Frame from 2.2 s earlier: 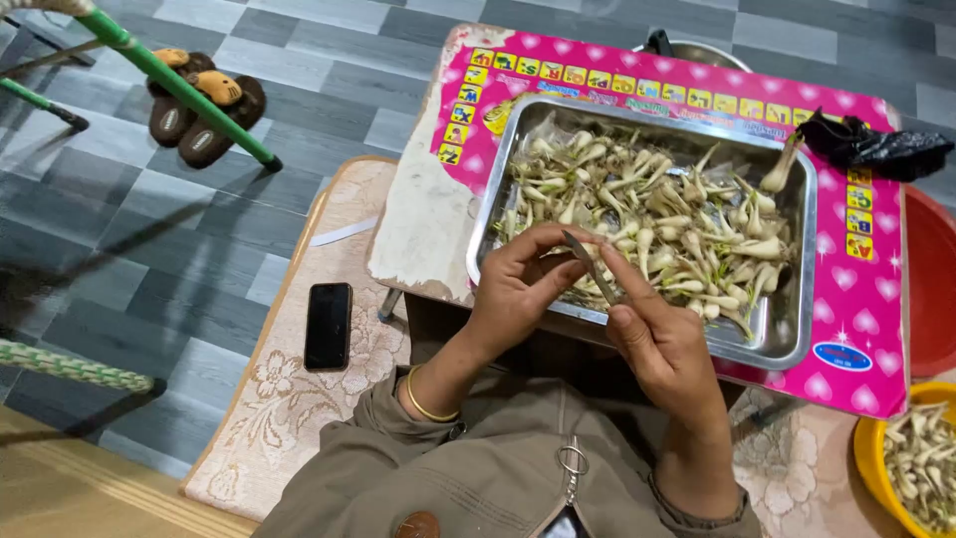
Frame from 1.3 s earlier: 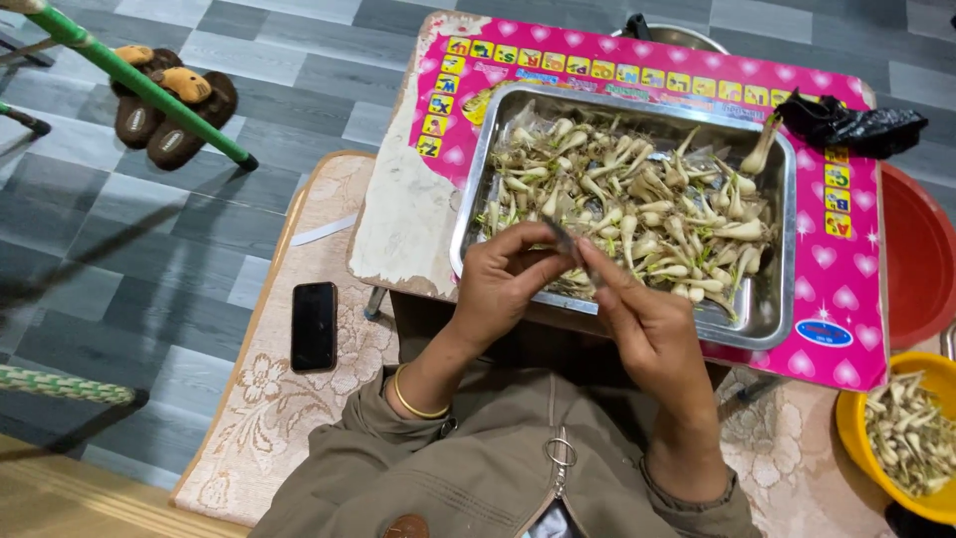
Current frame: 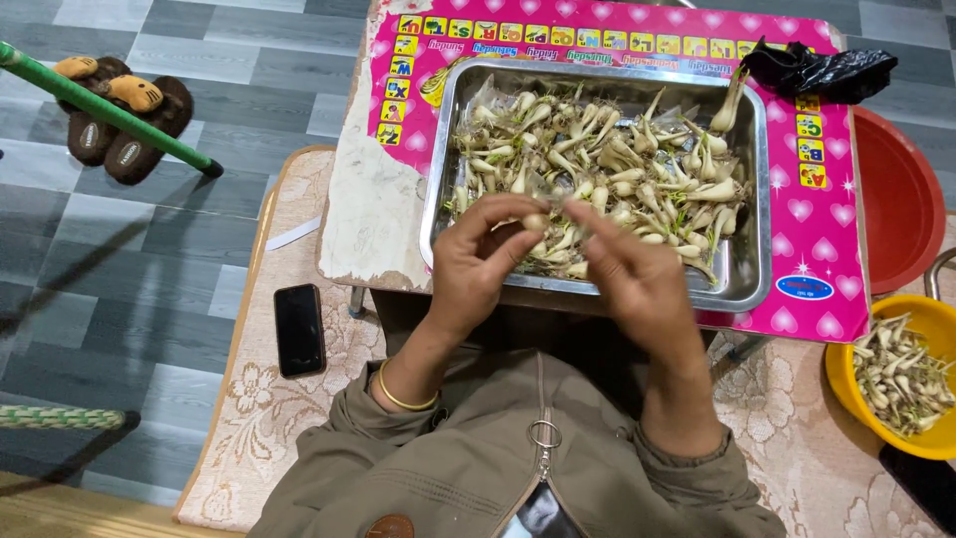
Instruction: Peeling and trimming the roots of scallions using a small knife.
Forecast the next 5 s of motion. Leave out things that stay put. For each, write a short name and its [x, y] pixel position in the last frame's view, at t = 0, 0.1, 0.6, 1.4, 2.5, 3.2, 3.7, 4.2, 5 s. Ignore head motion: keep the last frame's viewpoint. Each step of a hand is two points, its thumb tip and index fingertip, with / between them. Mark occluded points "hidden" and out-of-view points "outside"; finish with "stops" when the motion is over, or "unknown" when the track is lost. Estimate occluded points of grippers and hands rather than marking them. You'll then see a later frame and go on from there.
small knife with yellow handle: [580, 229] [607, 216] [549, 251] [558, 262] [609, 218] [623, 269] [569, 230] [542, 244] [560, 257]
white scallion bulb with green shoot: [532, 223] [530, 216] [522, 208] [524, 220] [537, 219] [528, 230] [539, 235] [538, 226] [545, 265]
left hand: [537, 233]/[536, 209] [532, 225]/[536, 199] [518, 217]/[534, 182] [513, 226]/[534, 196] [495, 216]/[518, 180] [504, 225]/[511, 183] [517, 234]/[519, 196] [528, 235]/[534, 201] [534, 235]/[535, 198]
right hand: [591, 248]/[568, 211] [622, 219]/[602, 179] [555, 263]/[526, 208] [574, 275]/[552, 211] [582, 238]/[570, 231] [579, 270]/[575, 231] [555, 241]/[561, 243] [539, 259]/[550, 238] [567, 256]/[554, 238]

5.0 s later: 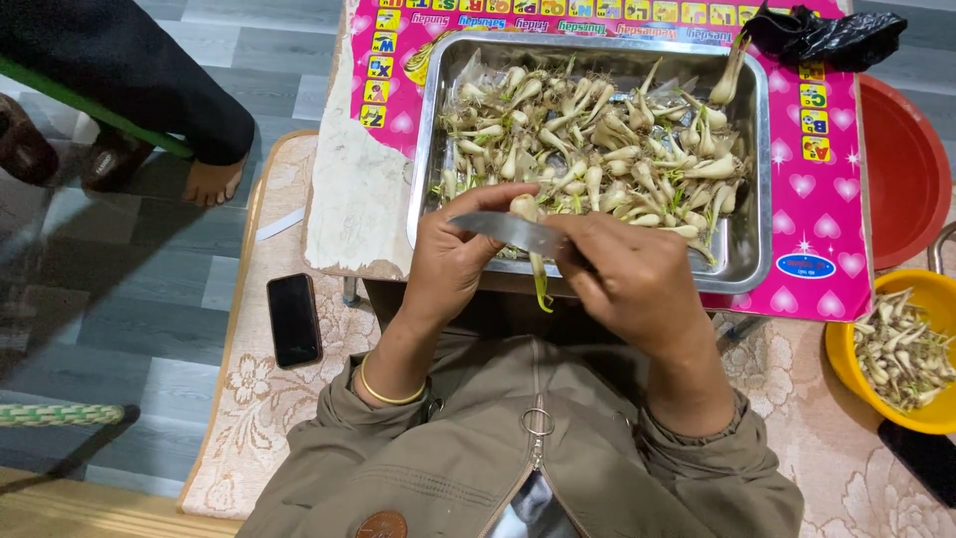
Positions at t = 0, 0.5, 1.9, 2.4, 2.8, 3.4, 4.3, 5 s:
small knife with yellow handle: [550, 242] [520, 238] [568, 183] [548, 168] [589, 144] [612, 151] [598, 177] [569, 200]
white scallion bulb with green shoot: [535, 251] [526, 236] [543, 188] [537, 187] [563, 179] [541, 141] [525, 178] [514, 190]
left hand: [522, 220]/[523, 180] [535, 197]/[534, 175] [545, 126]/[582, 114] [538, 137]/[572, 120] [546, 122]/[577, 98] [514, 117]/[531, 65] [512, 170]/[510, 118] [504, 186]/[495, 129]
right hand: [558, 241]/[544, 222] [544, 238]/[544, 230] [600, 207]/[579, 156] [586, 196]/[567, 152] [617, 180]/[607, 122] [606, 167]/[616, 180] [599, 189]/[594, 118] [583, 216]/[549, 157]

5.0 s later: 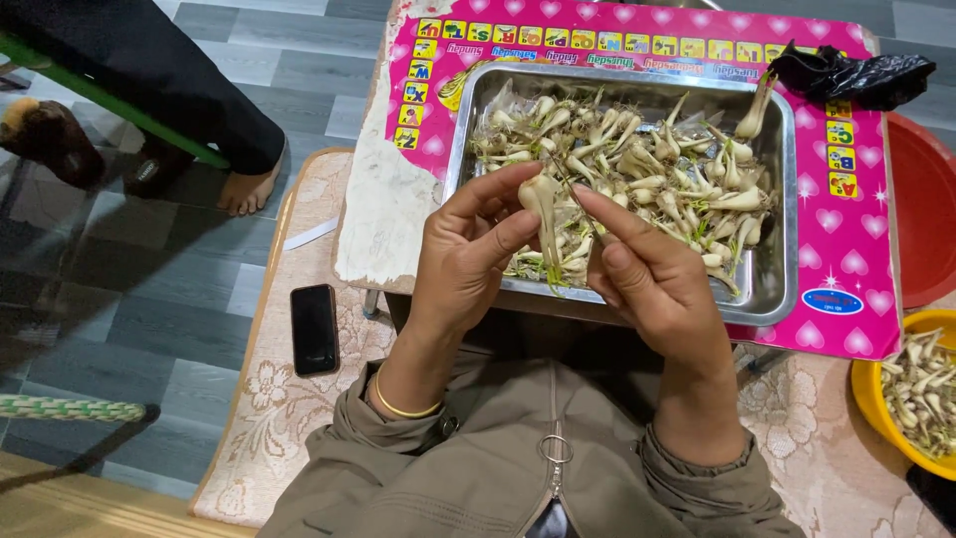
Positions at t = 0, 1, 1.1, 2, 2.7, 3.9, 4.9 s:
small knife with yellow handle: [599, 235] [585, 219] [596, 210] [566, 243] [581, 256] [566, 226] [564, 245]
white scallion bulb with green shoot: [545, 221] [547, 232] [547, 235] [540, 214] [540, 250] [538, 266] [541, 228]
left hand: [536, 218]/[529, 163] [539, 211]/[549, 166] [539, 217]/[555, 175] [535, 207]/[551, 168] [533, 228]/[548, 196] [534, 228]/[552, 200] [530, 214]/[548, 174]
right hand: [613, 250]/[581, 193] [598, 242]/[573, 186] [607, 230]/[589, 179] [578, 260]/[569, 193] [593, 266]/[553, 209] [598, 250]/[572, 210] [577, 264]/[570, 194]

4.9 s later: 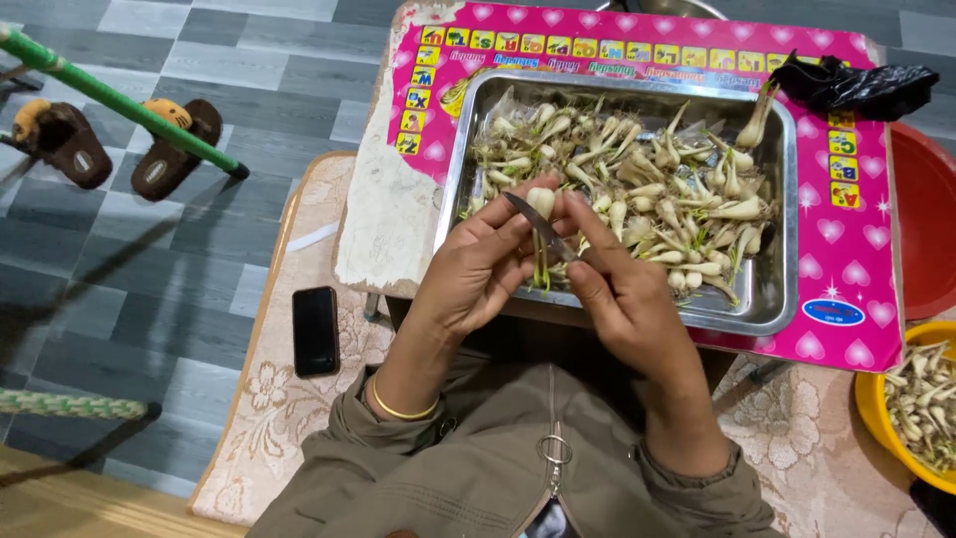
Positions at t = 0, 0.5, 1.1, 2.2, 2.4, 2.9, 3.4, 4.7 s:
small knife with yellow handle: [563, 250] [587, 249] [573, 255] [625, 201] [618, 227] [563, 244] [627, 201] [604, 221]
white scallion bulb with green shoot: [541, 232] [546, 244] [547, 251] [534, 248] [533, 245] [542, 229] [541, 243] [548, 262]
left hand: [530, 218]/[549, 178] [537, 228]/[558, 194] [535, 228]/[550, 199] [535, 227]/[551, 193] [533, 220]/[551, 196] [538, 231]/[547, 193] [541, 235]/[554, 187] [545, 253]/[565, 212]
right hand: [576, 268]/[570, 199] [589, 266]/[567, 204] [591, 270]/[579, 208] [628, 223]/[627, 218] [618, 242]/[616, 190] [575, 270]/[557, 221] [626, 224]/[621, 220] [618, 248]/[594, 198]

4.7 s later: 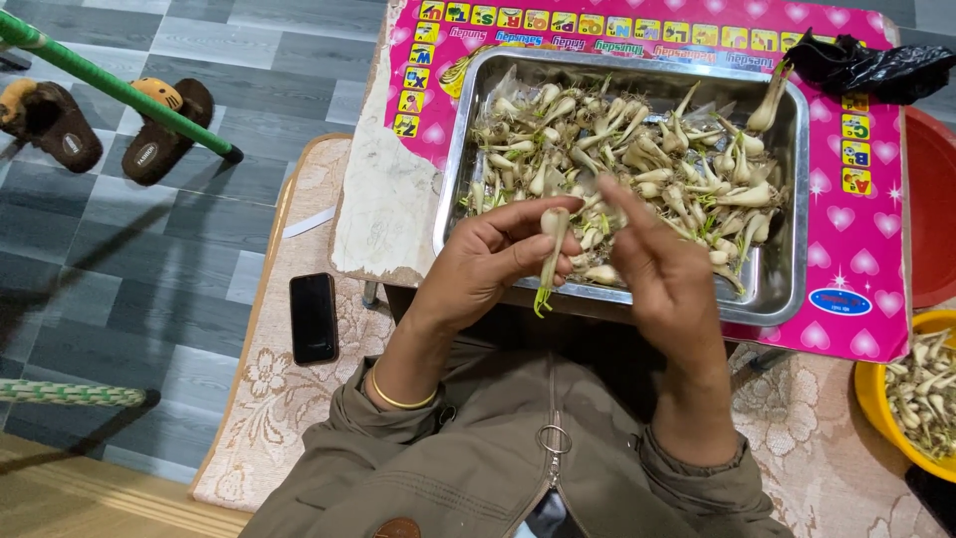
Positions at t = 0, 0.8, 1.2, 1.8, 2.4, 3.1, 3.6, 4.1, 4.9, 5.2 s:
small knife with yellow handle: [611, 209] [565, 262] [553, 253] [611, 206] [562, 264] [551, 253] [619, 226] [615, 239] [676, 235] [573, 283]
white scallion bulb with green shoot: [551, 251] [544, 216] [541, 220] [542, 223] [543, 224] [541, 223] [541, 224] [541, 228] [532, 232] [533, 231]
left hand: [549, 242]/[570, 199] [541, 234]/[544, 182] [540, 239]/[538, 194] [550, 239]/[549, 194] [538, 241]/[539, 196] [544, 247]/[536, 204] [552, 240]/[550, 203] [550, 242]/[540, 203] [553, 238]/[541, 209] [555, 237]/[544, 210]
right hand: [625, 237]/[601, 185] [565, 273]/[552, 202] [561, 273]/[542, 215] [614, 227]/[607, 175] [564, 275]/[551, 203] [564, 274]/[552, 223] [625, 242]/[622, 188] [624, 242]/[612, 241] [672, 246]/[683, 176] [577, 299]/[553, 231]

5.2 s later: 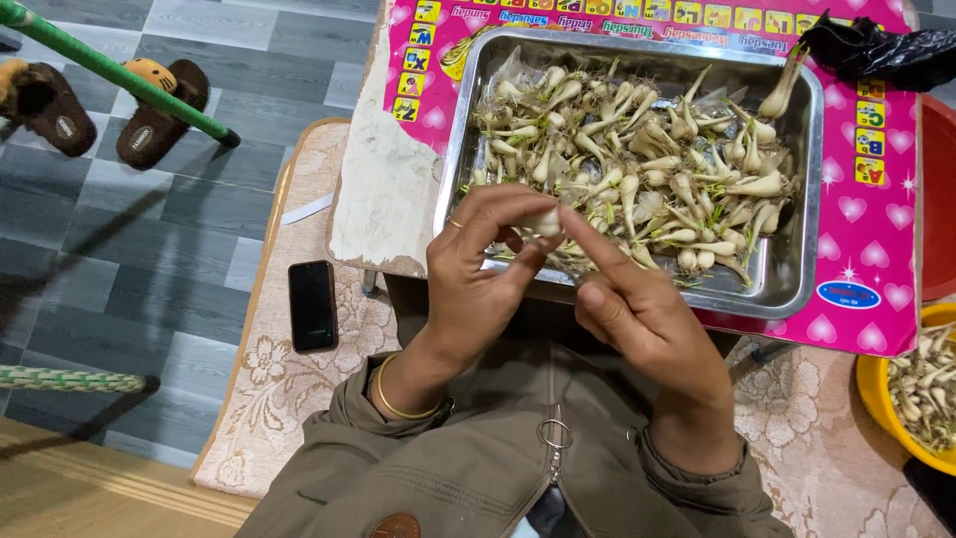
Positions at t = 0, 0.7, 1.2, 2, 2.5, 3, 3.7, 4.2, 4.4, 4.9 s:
small knife with yellow handle: [580, 276] [592, 264] [576, 277] [576, 224] [654, 227] [607, 246] [580, 245] [599, 244] [604, 235] [601, 232]
white scallion bulb with green shoot: [539, 223] [541, 226] [530, 219] [532, 222] [539, 181] [565, 228] [545, 217] [559, 211] [562, 217] [553, 216]
left hand: [561, 229]/[551, 200] [565, 229]/[484, 136] [560, 235]/[483, 143] [557, 237]/[503, 151] [508, 192]/[503, 150] [556, 228]/[574, 199] [536, 226]/[537, 199] [557, 225]/[558, 197] [559, 232]/[561, 194] [559, 230]/[557, 202]
right hand: [583, 293]/[559, 222] [601, 278]/[566, 216] [580, 296]/[582, 223] [589, 258]/[589, 211] [665, 226]/[644, 181] [621, 252]/[591, 206] [589, 260]/[644, 161] [607, 253]/[598, 192] [616, 249]/[596, 195] [612, 259]/[608, 193]

